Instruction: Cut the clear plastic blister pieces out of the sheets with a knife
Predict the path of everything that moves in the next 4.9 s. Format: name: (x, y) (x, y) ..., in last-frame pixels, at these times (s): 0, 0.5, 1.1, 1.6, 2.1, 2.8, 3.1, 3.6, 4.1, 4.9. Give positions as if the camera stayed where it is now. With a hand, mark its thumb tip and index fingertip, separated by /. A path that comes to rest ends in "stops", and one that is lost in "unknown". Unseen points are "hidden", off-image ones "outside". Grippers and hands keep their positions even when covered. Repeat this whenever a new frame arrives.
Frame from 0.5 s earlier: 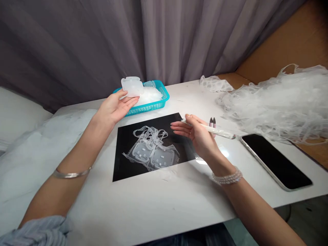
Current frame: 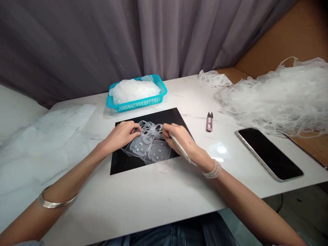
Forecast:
white craft knife: (181, 148) (190, 119) (211, 133) (194, 155) (197, 163) (196, 168) (195, 173) (220, 82) (206, 110) (183, 140)
clear plastic blister sheet: (150, 142) (155, 132) (156, 133) (156, 133) (156, 133) (156, 133) (156, 133) (165, 123) (156, 129) (155, 126)
clear plastic blister piece: (159, 151) (159, 151) (159, 151) (159, 151) (159, 151) (159, 151) (159, 151) (186, 96) (166, 120) (150, 144)
left hand: (139, 132)/(141, 132) (159, 80)/(163, 76) (164, 162)/(166, 149) (168, 168)/(168, 152) (168, 167)/(169, 152) (167, 167)/(168, 155) (166, 169)/(170, 159) (168, 170)/(170, 156) (157, 137)/(164, 134) (160, 141)/(162, 145)
right hand: (169, 136)/(169, 137) (183, 116)/(185, 117) (187, 120)/(187, 119) (170, 154)/(165, 154) (173, 154)/(168, 156) (172, 154)/(166, 154) (173, 155)/(165, 154) (197, 90)/(198, 84) (177, 112)/(176, 103) (164, 138)/(171, 134)

